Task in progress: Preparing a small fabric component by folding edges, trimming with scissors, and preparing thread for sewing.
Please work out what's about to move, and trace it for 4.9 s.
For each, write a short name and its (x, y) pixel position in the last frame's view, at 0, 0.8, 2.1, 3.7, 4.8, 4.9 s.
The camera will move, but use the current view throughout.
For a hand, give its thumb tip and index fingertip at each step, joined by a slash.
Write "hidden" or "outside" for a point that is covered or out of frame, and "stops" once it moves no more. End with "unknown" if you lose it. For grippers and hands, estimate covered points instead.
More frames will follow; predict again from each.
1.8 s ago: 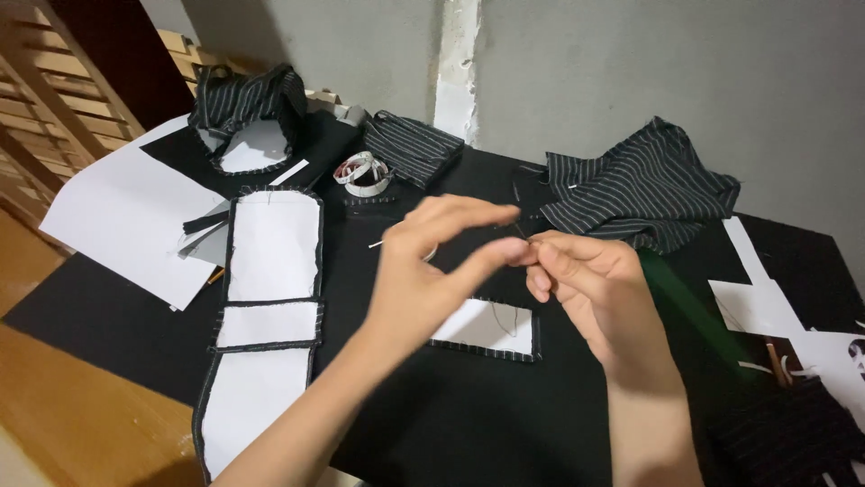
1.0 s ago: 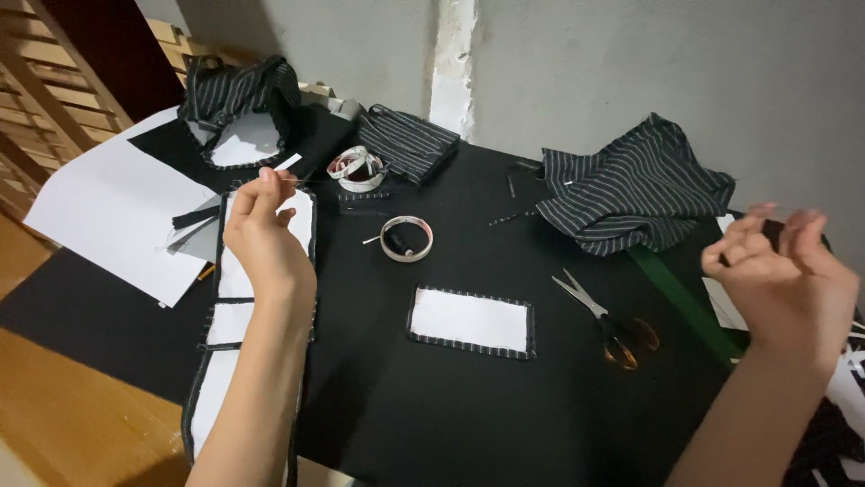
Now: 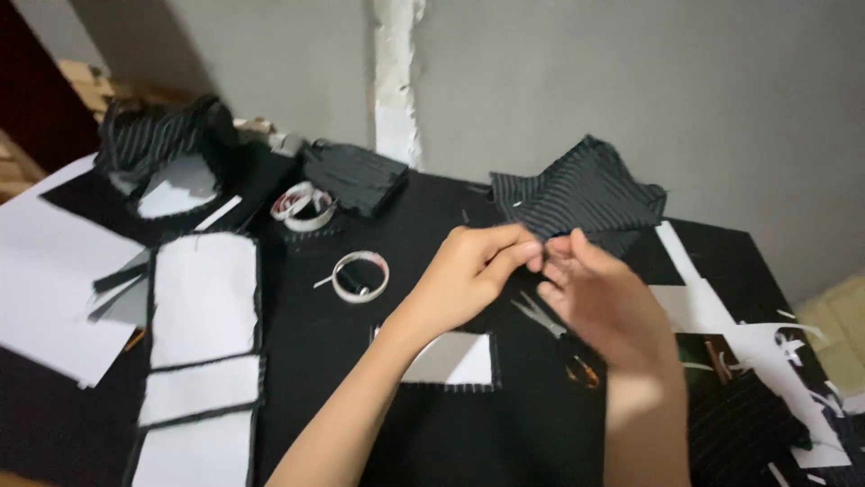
sewing needle with black thread: (543, 252) (560, 217) (505, 244) hidden hidden hidden
left hand: (535, 247)/(540, 271) (526, 264)/(529, 286) (495, 233)/(499, 246) (423, 283)/(457, 283) (453, 346)/(445, 319) (456, 355)/(451, 333)
right hand: (571, 225)/(559, 245) (555, 221)/(562, 220) (506, 252)/(528, 267) (806, 290)/(816, 294) (763, 313)/(720, 289) (740, 324)/(704, 305)

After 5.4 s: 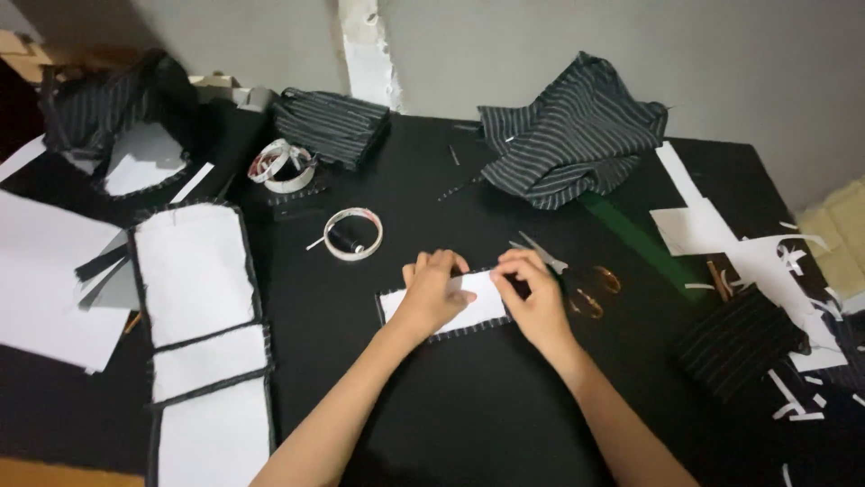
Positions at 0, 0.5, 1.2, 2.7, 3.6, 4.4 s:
small white panel with pinstriped edges: (447, 304) (454, 304) (455, 305) (462, 303) (421, 280) (446, 302)
sewing needle with black thread: (493, 272) (490, 278) (488, 281) (534, 265) hidden (487, 279)
left hand: (468, 301)/(466, 275) (483, 283)/(481, 276) (483, 285)/(481, 280) (493, 288)/(497, 280) (451, 254)/(456, 251) (479, 285)/(483, 282)
right hand: (495, 276)/(497, 274) (495, 285)/(496, 282) (493, 288)/(491, 285) (543, 274)/(537, 272) (758, 265)/(765, 242) (501, 275)/(492, 275)

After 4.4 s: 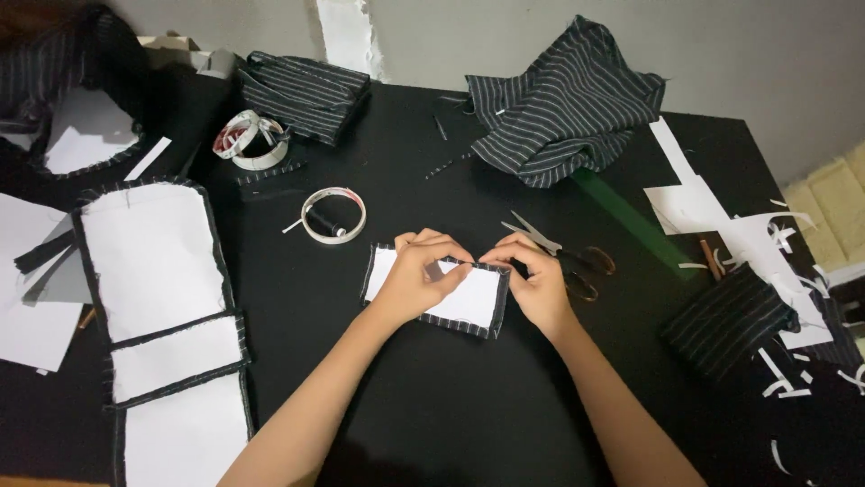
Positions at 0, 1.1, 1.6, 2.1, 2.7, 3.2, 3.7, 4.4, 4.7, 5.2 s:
small white panel with pinstriped edges: (435, 289) (442, 305) (445, 309) (449, 316) (416, 278) (344, 248) (436, 286) (446, 288) (445, 292) (438, 289)
sewing needle with black thread: (477, 262) (478, 277) (476, 271) (482, 282) (486, 263) (807, 260) (485, 262) (485, 260) (487, 265) (479, 265)
left hand: (469, 270)/(474, 267) (473, 284)/(476, 278) (476, 281)/(479, 274) (478, 289)/(481, 283) (449, 255)/(452, 254) (362, 207)/(367, 208) (468, 256)/(467, 254) (479, 263)/(475, 261) (485, 270)/(482, 272) (470, 257)/(466, 258)
right hand: (492, 258)/(483, 259) (488, 269)/(483, 272) (487, 269)/(479, 265) (483, 276)/(481, 250) (498, 259)/(497, 264) (786, 257)/(787, 258) (487, 268)/(489, 262) (494, 270)/(487, 263) (492, 273)/(487, 269) (486, 273)/(483, 274)

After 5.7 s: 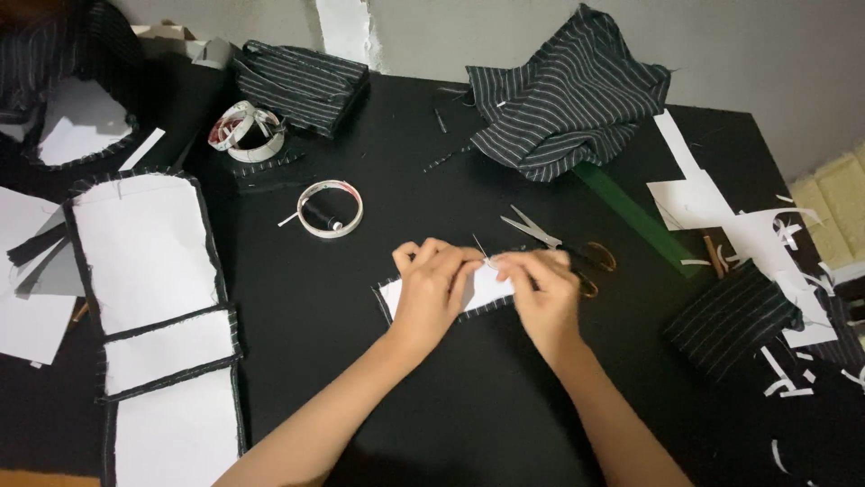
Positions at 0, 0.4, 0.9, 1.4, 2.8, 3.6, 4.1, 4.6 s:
small white panel with pinstriped edges: (453, 288) (453, 288) (419, 267) (438, 285) (443, 291) (458, 301) (459, 311) (441, 287)
sewing needle with black thread: (481, 249) (494, 272) (736, 218) hidden (481, 262) (482, 262) (488, 271) (471, 257)
left hand: (481, 262)/(482, 264) (487, 272)/(489, 275) (449, 242)/(452, 251) (472, 264)/(477, 267) (472, 268)/(478, 267) (481, 275)/(484, 266) (483, 276)/(482, 271) (472, 257)/(467, 260)
right hand: (510, 257)/(501, 271) (496, 268)/(493, 274) (782, 227)/(784, 258) unknown

